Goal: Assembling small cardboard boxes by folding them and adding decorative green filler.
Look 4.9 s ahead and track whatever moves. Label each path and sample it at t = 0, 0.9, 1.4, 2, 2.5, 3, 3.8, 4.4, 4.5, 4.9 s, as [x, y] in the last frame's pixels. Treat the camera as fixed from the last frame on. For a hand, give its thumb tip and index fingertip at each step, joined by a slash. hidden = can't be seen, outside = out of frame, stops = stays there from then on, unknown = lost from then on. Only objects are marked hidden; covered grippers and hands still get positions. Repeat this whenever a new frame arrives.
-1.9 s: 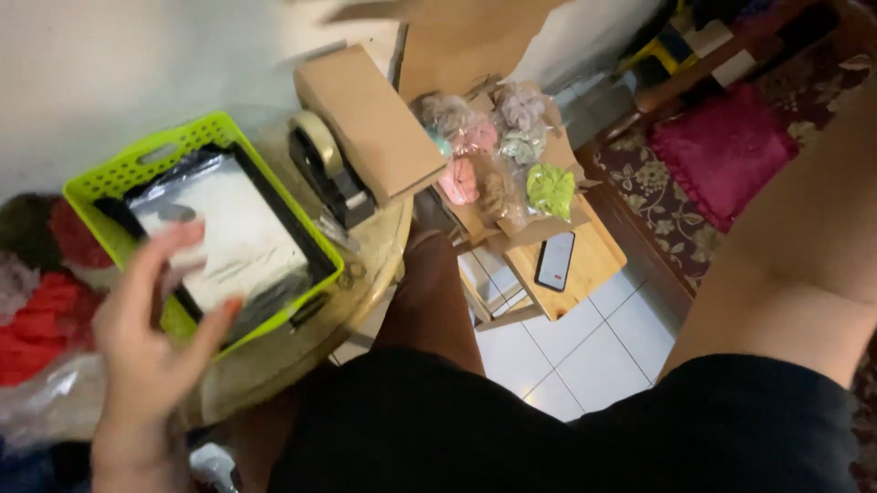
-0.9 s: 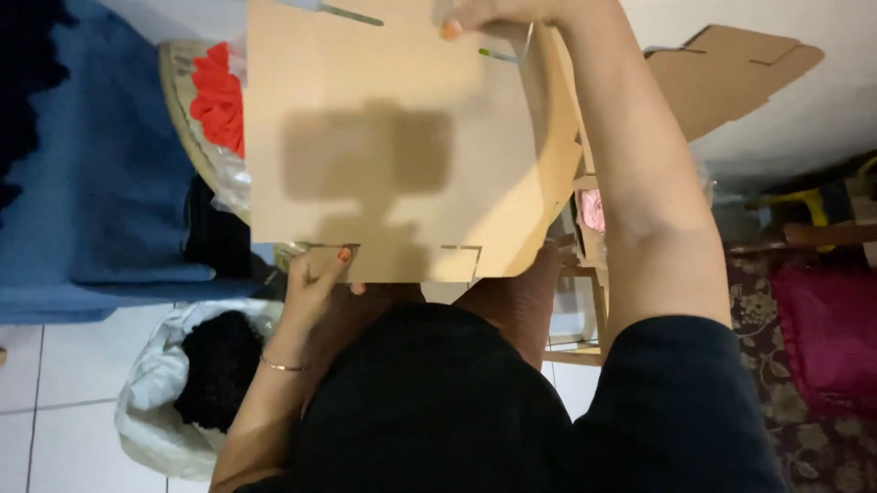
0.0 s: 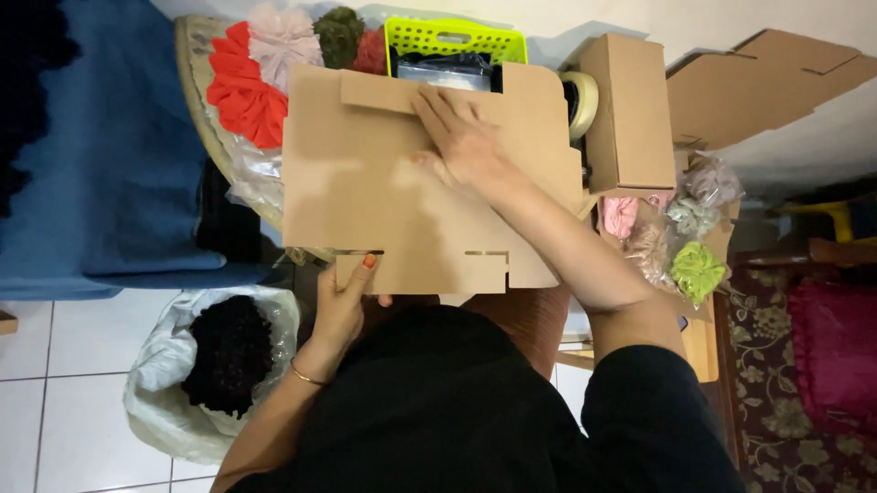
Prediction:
flat die-cut cardboard box blank: [428, 181] [432, 163] [432, 173] [429, 170] [434, 157] [434, 154] [426, 162] [441, 166] [458, 166] [455, 160]
left hand: [372, 260]/[377, 261] [299, 234]/[230, 200] [378, 274]/[397, 220] [387, 256]/[394, 240] [383, 203]/[371, 184] [379, 198]/[370, 182] [347, 204]/[321, 175] [382, 237]/[370, 192] [398, 238]/[387, 174] [441, 261]/[437, 184]
right hand: [412, 154]/[417, 96] [473, 228]/[467, 180] [469, 256]/[455, 230] [464, 256]/[456, 239] [471, 211]/[472, 184] [470, 212]/[477, 191] [440, 235]/[438, 194] [413, 228]/[400, 175] [412, 231]/[398, 181] [492, 142]/[461, 132]

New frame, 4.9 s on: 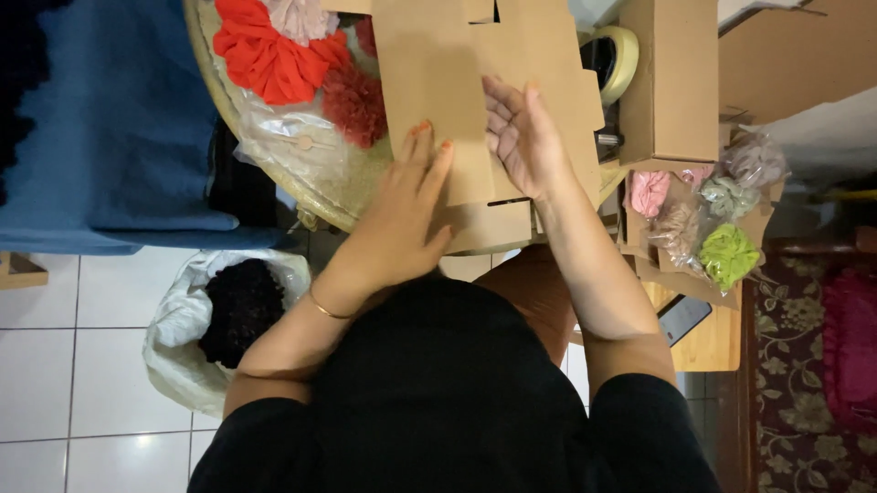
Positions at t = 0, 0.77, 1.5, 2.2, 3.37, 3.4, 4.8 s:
flat die-cut cardboard box blank: [473, 116] [472, 118] [480, 129] [477, 123] [490, 126] [490, 128] [529, 130]
thin cardboard cutout strip with round center: hidden hidden [382, 84] [307, 137] stops
left hand: [453, 227]/[452, 141] [449, 173]/[417, 89] [388, 78]/[370, 40] [362, 143]/[348, 103] [348, 127]/[402, 113] [354, 125]/[404, 111] [452, 97]/[473, 72]
right hand: [516, 97]/[481, 87] [461, 124]/[454, 109] [462, 118]/[457, 109] [474, 127]/[449, 106] [423, 180]/[421, 169] [424, 179]/[424, 171] [560, 166]/[534, 118]

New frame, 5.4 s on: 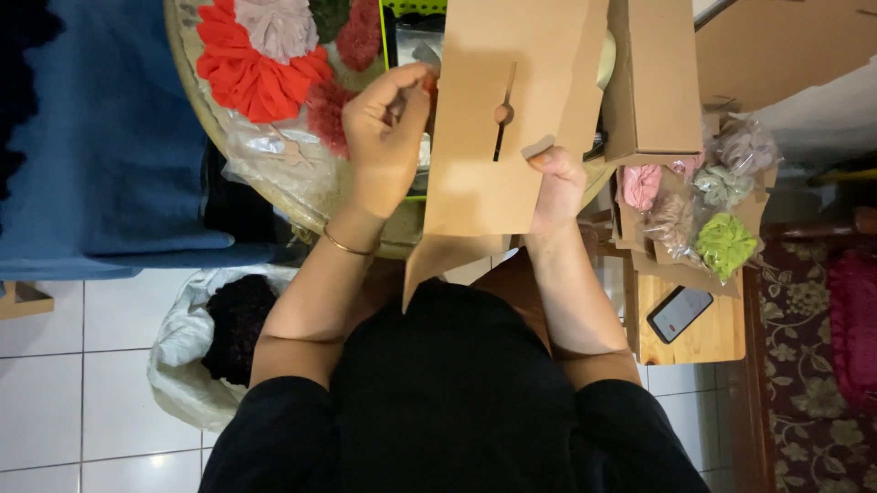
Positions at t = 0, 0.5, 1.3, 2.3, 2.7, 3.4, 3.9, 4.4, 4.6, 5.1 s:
flat die-cut cardboard box blank: [510, 123] [501, 129] [490, 134] [439, 131] [445, 126] [432, 135] [431, 135] [434, 139] [429, 132] [423, 132]
left hand: [423, 88]/[432, 70] [233, 123]/[229, 101] [403, 212]/[356, 134] [335, 224]/[349, 224] [332, 216]/[338, 207] [324, 182]/[284, 150] [400, 3]/outside outside [369, 5]/outside [371, 1]/outside
right hand: [535, 158]/[508, 115] [492, 140]/[459, 102] [507, 205]/[502, 157] [470, 216]/[468, 201] [468, 222]/[472, 194] [514, 14]/outside [490, 19]/[484, 16] [484, 23]/[481, 21] [485, 20]/[488, 20] [490, 28]/[480, 24]

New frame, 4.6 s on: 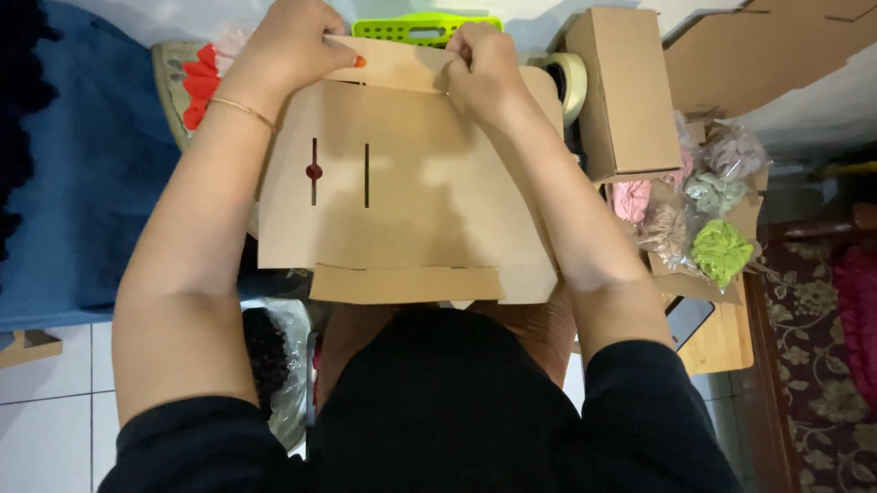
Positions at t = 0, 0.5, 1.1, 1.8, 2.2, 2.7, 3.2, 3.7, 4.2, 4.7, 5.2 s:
flat die-cut cardboard box blank: [414, 175] [408, 175] [407, 174] [407, 181] [400, 189] [427, 199] [420, 198] [413, 200] [451, 204] [456, 202] [470, 210]
left hand: [350, 62]/[317, 55] [352, 57]/[321, 55] [396, 61]/[380, 69] [242, 135]/[253, 133] [329, 284]/[339, 271] [367, 273]/[361, 279] [382, 287]/[388, 288] [303, 242]/[275, 225] [362, 250]/[367, 243] [338, 229]/[337, 197] [441, 311]/[457, 254]
right hand: [459, 70]/[462, 70] [465, 75]/[454, 74] [433, 78]/[431, 58] [464, 264]/[461, 224] [434, 298]/[420, 282] [440, 287]/[421, 277] [436, 291]/[412, 255] [436, 323]/[420, 265] [420, 239]/[394, 207] [415, 219]/[401, 180] [454, 186]/[443, 166]

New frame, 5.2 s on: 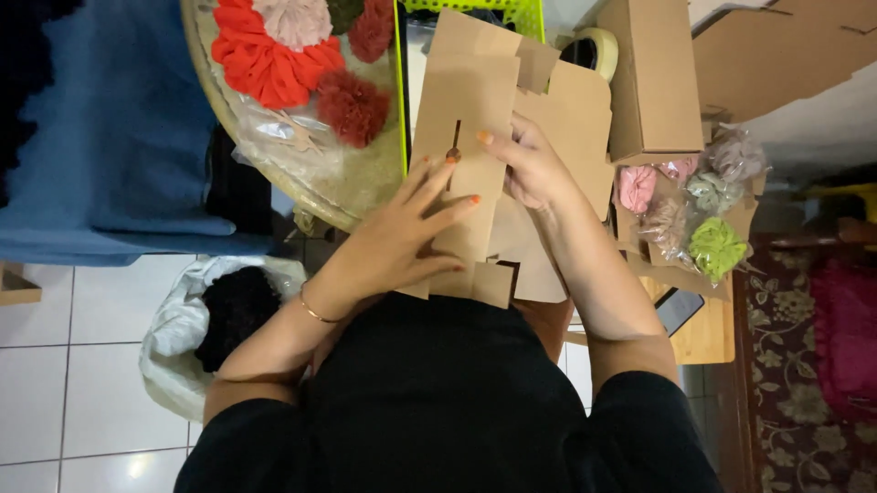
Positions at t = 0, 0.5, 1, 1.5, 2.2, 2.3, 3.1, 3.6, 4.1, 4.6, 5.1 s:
flat die-cut cardboard box blank: [496, 162] [500, 154] [513, 167] [504, 162] [453, 153] [449, 151] [452, 152] [446, 150] [441, 145] stops
left hand: [457, 262]/[481, 201] [474, 269]/[442, 159] [479, 243]/[430, 155] [414, 193]/[405, 166] [352, 172]/[319, 116] [347, 167]/[291, 101] [461, 215]/[471, 160] [452, 219]/[470, 169] [446, 226]/[471, 174] [450, 240]/[470, 176] [452, 237]/[469, 173]
right hand: [481, 138]/[469, 118] [500, 144]/[501, 147] [460, 164]/[460, 130] [424, 162]/[453, 108] [569, 190]/[597, 153] [571, 184]/[599, 148] [557, 255]/[544, 221] [548, 206]/[569, 174] [581, 162]/[593, 127] [513, 64]/[505, 14] [512, 95]/[507, 69]

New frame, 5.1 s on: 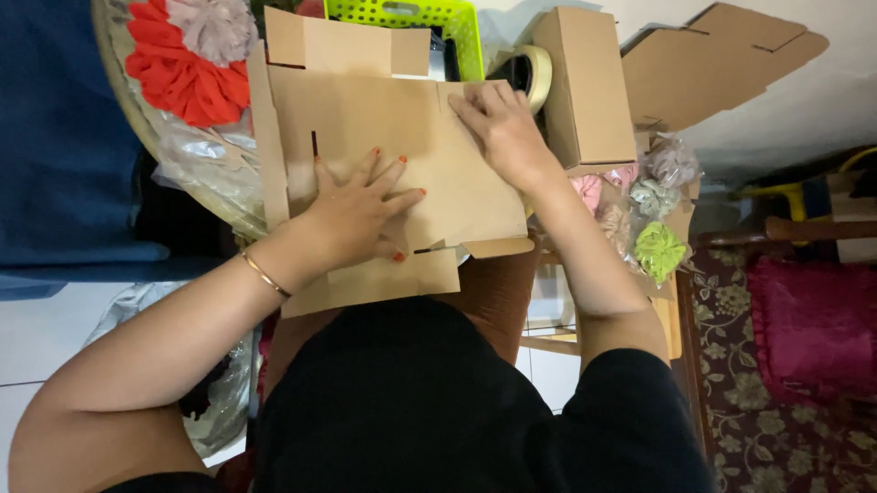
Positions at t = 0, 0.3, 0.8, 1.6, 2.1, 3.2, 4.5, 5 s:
flat die-cut cardboard box blank: [388, 162] [392, 159] [388, 159] [386, 157] [391, 160] [379, 171] [348, 177] [328, 173]
left hand: [405, 258]/[421, 194] [407, 254]/[419, 192] [398, 248]/[421, 196] [406, 246]/[423, 192] [457, 226]/[445, 134] [457, 219]/[435, 133] [454, 270]/[457, 215] [404, 32]/[385, 7]
right hand: [459, 117]/[453, 92] [546, 127]/[540, 99] [515, 151]/[522, 142] [507, 192]/[534, 151] [500, 228]/[527, 172] [507, 227]/[523, 155] [475, 229]/[458, 166] [442, 246]/[423, 181]

